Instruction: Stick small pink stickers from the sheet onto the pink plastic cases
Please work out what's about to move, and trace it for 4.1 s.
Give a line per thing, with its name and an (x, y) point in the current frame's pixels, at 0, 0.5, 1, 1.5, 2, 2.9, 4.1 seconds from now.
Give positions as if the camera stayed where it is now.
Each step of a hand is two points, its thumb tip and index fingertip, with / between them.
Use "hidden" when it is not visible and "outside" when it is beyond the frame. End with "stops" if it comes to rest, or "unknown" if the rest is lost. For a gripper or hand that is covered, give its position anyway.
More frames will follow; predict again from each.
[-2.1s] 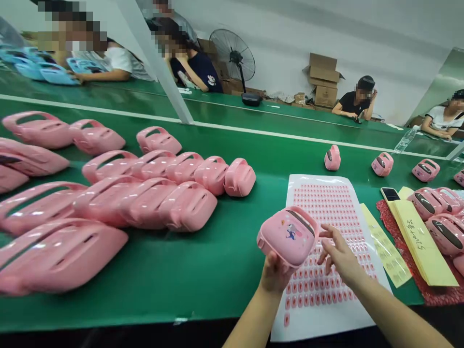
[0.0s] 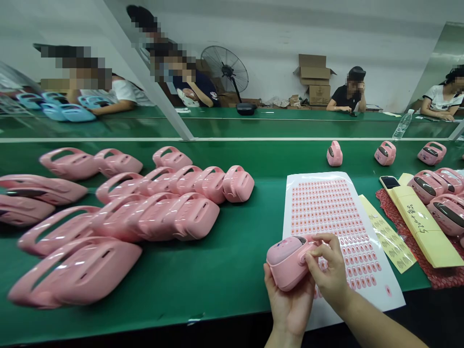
pink plastic case with handle: (290, 262) (291, 265) (292, 265) (291, 261) (293, 273) (326, 283) (326, 280)
left hand: (274, 263)/(293, 244) (274, 264)/(300, 241) (276, 261)/(296, 238) (278, 264)/(295, 236) (269, 280)/(289, 248) (326, 309)/(319, 253) (327, 311)/(317, 251)
right hand: (309, 253)/(304, 262) (307, 256)/(304, 251) (357, 256)/(350, 241) (374, 289)/(364, 270) (376, 291)/(372, 294) (331, 272)/(331, 276) (336, 261)/(326, 269)

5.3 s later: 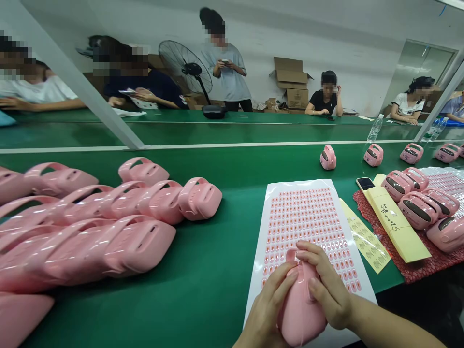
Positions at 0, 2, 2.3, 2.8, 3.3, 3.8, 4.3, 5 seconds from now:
pink plastic case with handle: (301, 304) (279, 277) (279, 274) (277, 272) (276, 271) (281, 269) (291, 256) (289, 257)
left hand: (301, 316)/(294, 275) (266, 272)/(269, 255) (262, 269)/(267, 251) (260, 270)/(265, 253) (258, 265)/(265, 249) (263, 264)/(267, 246) (282, 248)/(275, 237) (280, 248)/(273, 237)
right hand: (308, 285)/(297, 257) (350, 217)/(350, 222) (354, 215)/(353, 220) (354, 227)/(349, 217) (355, 218)/(355, 222) (356, 216)/(359, 222) (300, 252)/(304, 256) (300, 249)/(299, 255)

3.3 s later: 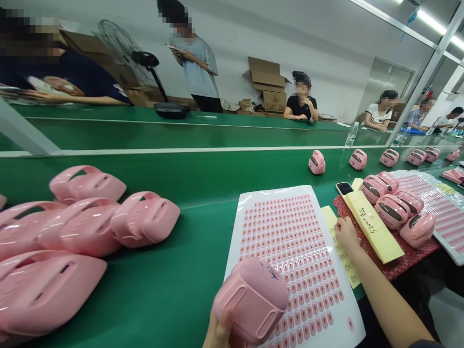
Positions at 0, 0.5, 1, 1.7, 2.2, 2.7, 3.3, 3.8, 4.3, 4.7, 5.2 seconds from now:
pink plastic case with handle: (251, 300) (257, 296) (271, 277) (268, 278) (269, 277) (264, 279) (240, 285) (237, 287) (234, 288) (232, 290) (252, 287)
left hand: (227, 297)/(237, 275) (234, 294)/(240, 270) (257, 272)/(250, 258) (255, 272)/(248, 259) (262, 269)/(254, 254) (241, 267)/(254, 254) (214, 278)/(224, 265) unknown
right hand: (337, 225)/(337, 230) (337, 223)/(341, 229) (279, 273)/(284, 276) (280, 269)/(278, 276) (288, 277)/(278, 281) (300, 315)/(290, 320) (339, 253)/(333, 235) (339, 232)/(335, 229) (331, 225)/(329, 227) (320, 248)/(316, 238) (266, 267)/(272, 276)

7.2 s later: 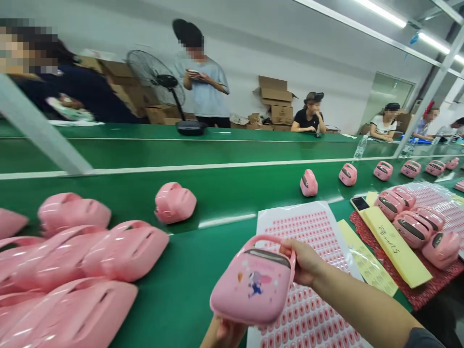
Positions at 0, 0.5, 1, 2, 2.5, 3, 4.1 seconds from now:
pink plastic case with handle: (254, 283) hidden hidden (294, 299) (291, 292) (258, 316) (283, 316)
right hand: (273, 239)/(285, 255) (353, 245)/(349, 246) (357, 239)/(360, 246) (304, 292)/(307, 293) (308, 335)/(296, 345) (366, 245)/(363, 245) (359, 316)/(343, 311)

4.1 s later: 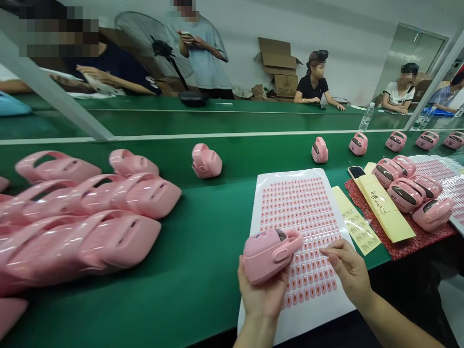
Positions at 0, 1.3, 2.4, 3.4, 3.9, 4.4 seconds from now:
pink plastic case with handle: (269, 254) (249, 271) (267, 259) (270, 262) (270, 264) (255, 259)
left hand: (249, 250)/(264, 232) (232, 265)/(254, 238) (244, 260)/(258, 243) (257, 262)/(270, 243) (256, 262)/(266, 237) (229, 264)/(248, 240)
right hand: (328, 256)/(316, 252) (296, 243)/(288, 251) (282, 252)/(287, 246) (281, 262)/(283, 243) (292, 273)/(277, 264) (335, 285)/(329, 276)

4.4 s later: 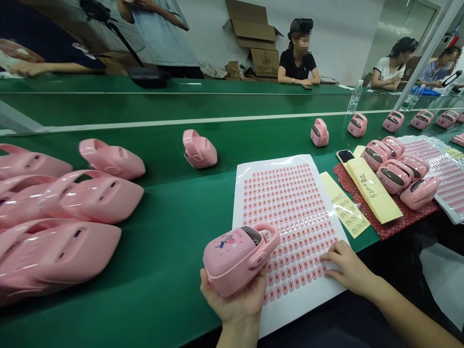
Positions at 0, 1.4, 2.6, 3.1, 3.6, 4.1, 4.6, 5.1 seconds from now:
pink plastic case with handle: (237, 258) (284, 284) (285, 287) (280, 269) (274, 271) (273, 274) stops
small pink oval sticker: hidden (289, 267) (289, 272) (285, 265) (278, 267) (277, 272) (279, 273) (279, 268)
left hand: (203, 269)/(227, 238) (286, 305)/(273, 266) (286, 319)/(264, 278) (282, 331)/(262, 267) (273, 308)/(262, 263) (271, 316)/(260, 266) (268, 320)/(271, 269) (272, 319)/(261, 257)
right hand: (326, 271)/(320, 264) (290, 265)/(290, 278) (278, 272)/(268, 232) (271, 235)/(268, 237) (266, 234)/(253, 237) (267, 237)/(253, 239) (268, 244)/(265, 246) (268, 243)/(265, 244)

